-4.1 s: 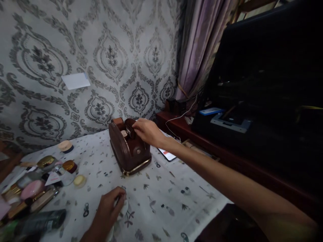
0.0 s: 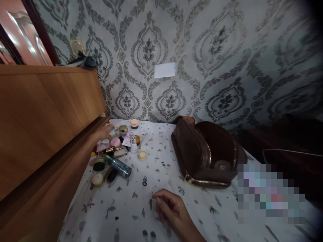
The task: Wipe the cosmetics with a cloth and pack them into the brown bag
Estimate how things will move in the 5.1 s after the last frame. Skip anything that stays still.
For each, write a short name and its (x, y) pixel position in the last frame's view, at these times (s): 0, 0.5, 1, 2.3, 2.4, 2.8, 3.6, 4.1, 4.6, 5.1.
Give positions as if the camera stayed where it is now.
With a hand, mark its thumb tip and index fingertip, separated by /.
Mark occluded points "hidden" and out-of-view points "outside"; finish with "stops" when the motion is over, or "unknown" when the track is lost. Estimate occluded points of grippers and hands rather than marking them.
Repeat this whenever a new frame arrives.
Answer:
white cloth: hidden (158, 189) (162, 207) (153, 192) (153, 191) (157, 194) (162, 197) (155, 194) (164, 188) (156, 206)
frosted jar with gold lid: hidden (154, 191) (168, 202) (174, 196) (172, 194) (172, 188) (169, 186) (167, 190) (172, 187) (167, 191)
right hand: (155, 196)/(152, 201) (163, 181)/(156, 173) (166, 178)/(159, 199) (170, 216)/(164, 183) (168, 210)/(165, 185) (176, 197)/(168, 177) (175, 178)/(166, 175) (172, 179)/(162, 178) (179, 175)/(167, 173) (175, 178)/(164, 178)

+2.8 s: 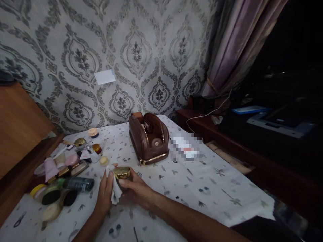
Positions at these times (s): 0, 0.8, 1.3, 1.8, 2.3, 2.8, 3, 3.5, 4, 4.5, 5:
white cloth: (115, 188) (116, 188) (111, 189) (116, 180) (111, 198) (107, 194) (107, 194) (114, 181) (110, 194) (102, 198) (112, 195)
frosted jar with gold lid: (123, 176) (122, 175) (120, 180) (123, 175) (120, 181) (114, 182) (116, 184) (123, 175) (117, 182) (113, 189) (118, 179)
left hand: (113, 174)/(116, 167) (115, 174)/(115, 165) (109, 170)/(110, 167) (123, 182)/(118, 162) (110, 173)/(121, 166) (104, 168)/(113, 174) (104, 167)/(112, 175) (121, 184)/(118, 162) (108, 178)/(117, 169) (109, 169)/(110, 178) (104, 172)/(117, 166)
right hand: (119, 181)/(119, 169) (124, 167)/(119, 168) (122, 169)/(115, 172) (127, 163)/(120, 166) (123, 167)/(117, 171) (117, 177)/(115, 175) (120, 172)/(115, 176) (125, 165)/(120, 171) (120, 175)/(113, 180) (117, 183)/(114, 188) (121, 174)/(119, 175)

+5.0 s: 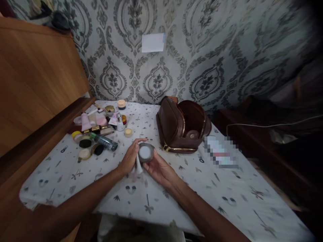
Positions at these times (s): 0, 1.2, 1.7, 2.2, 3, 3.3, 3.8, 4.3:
white cloth: (138, 163) (144, 153) (141, 152) (138, 150) (143, 158) (140, 159) (135, 150) (140, 156)
frosted jar with gold lid: (146, 153) (153, 146) (148, 144) (146, 148) (148, 146) (145, 146) (148, 151) (148, 155)
left hand: (137, 142)/(146, 141) (148, 151)/(145, 137) (142, 147)/(140, 134) (139, 143)/(139, 148) (144, 149)/(143, 136) (142, 146)/(143, 139) (140, 142)/(139, 149) (142, 146)/(146, 143)
right hand: (151, 150)/(146, 149) (156, 144)/(150, 143) (152, 148)/(152, 137) (145, 157)/(149, 143) (153, 147)/(151, 140) (147, 155)/(153, 137) (141, 160)/(147, 142) (146, 161)/(144, 144)

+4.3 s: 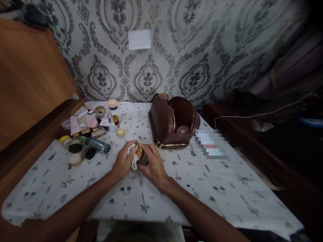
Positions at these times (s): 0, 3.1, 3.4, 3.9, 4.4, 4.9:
white cloth: (133, 156) (144, 167) (143, 173) (140, 172) (116, 153) (67, 124)
frosted jar with gold lid: (141, 155) (175, 113) hidden hidden hidden hidden
left hand: (134, 146)/(138, 142) (153, 157)/(150, 164) (152, 157)/(150, 163) (148, 159)/(148, 160) (119, 139)/(122, 139) (71, 122)/(69, 120)
right hand: (140, 160)/(137, 144) (171, 109)/(172, 107) (179, 131)/(178, 134) (149, 151)/(143, 151) (133, 142)/(130, 145) (132, 143)/(129, 146)

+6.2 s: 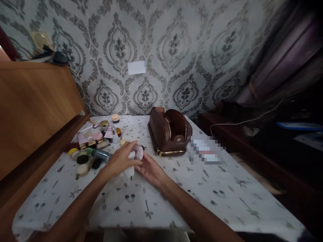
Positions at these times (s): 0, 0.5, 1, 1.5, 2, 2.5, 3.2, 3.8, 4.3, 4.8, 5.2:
white cloth: (130, 168) (138, 165) (122, 161) (125, 161) (131, 159) (136, 161) (137, 160) (131, 163) (136, 160) (134, 159) (132, 159)
round pink compact: (138, 153) (143, 160) (133, 160) (134, 158) (134, 161) (138, 160) (142, 153) (139, 157) (140, 152) (137, 154) (135, 157)
left hand: (138, 159)/(138, 141) (143, 153)/(146, 156) (129, 144)/(135, 148) (128, 145)/(132, 147) (128, 146)/(132, 145) (140, 161)/(144, 149) (137, 158)/(141, 145) (131, 147)/(138, 147) (136, 151)/(138, 150) (135, 151)/(137, 144) (134, 150)/(136, 148)
right hand: (142, 150)/(137, 149) (135, 164)/(135, 152) (142, 157)/(134, 155) (141, 154)/(133, 157) (137, 159)/(132, 153) (139, 156)/(136, 152) (144, 149)/(138, 151) (142, 153)/(139, 151) (141, 154)/(140, 151) (139, 157)/(138, 154) (135, 160)/(133, 161)

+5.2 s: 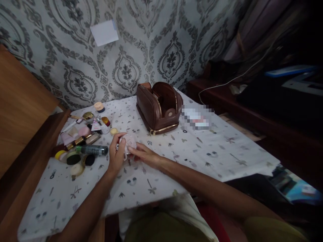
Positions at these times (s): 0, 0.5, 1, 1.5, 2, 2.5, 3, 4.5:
left hand: (124, 138)/(126, 136) (117, 134)/(125, 141) (136, 145)/(128, 130) (134, 145)/(125, 134) (123, 139)/(127, 135) (125, 138)/(126, 131) (121, 137)/(121, 136) (125, 139)/(123, 134)
right hand: (128, 148)/(126, 149) (125, 158)/(125, 145) (139, 133)/(128, 143) (138, 132)/(130, 142) (134, 145)/(128, 142) (133, 143)/(131, 135) (135, 137)/(130, 140) (134, 144)/(132, 136)

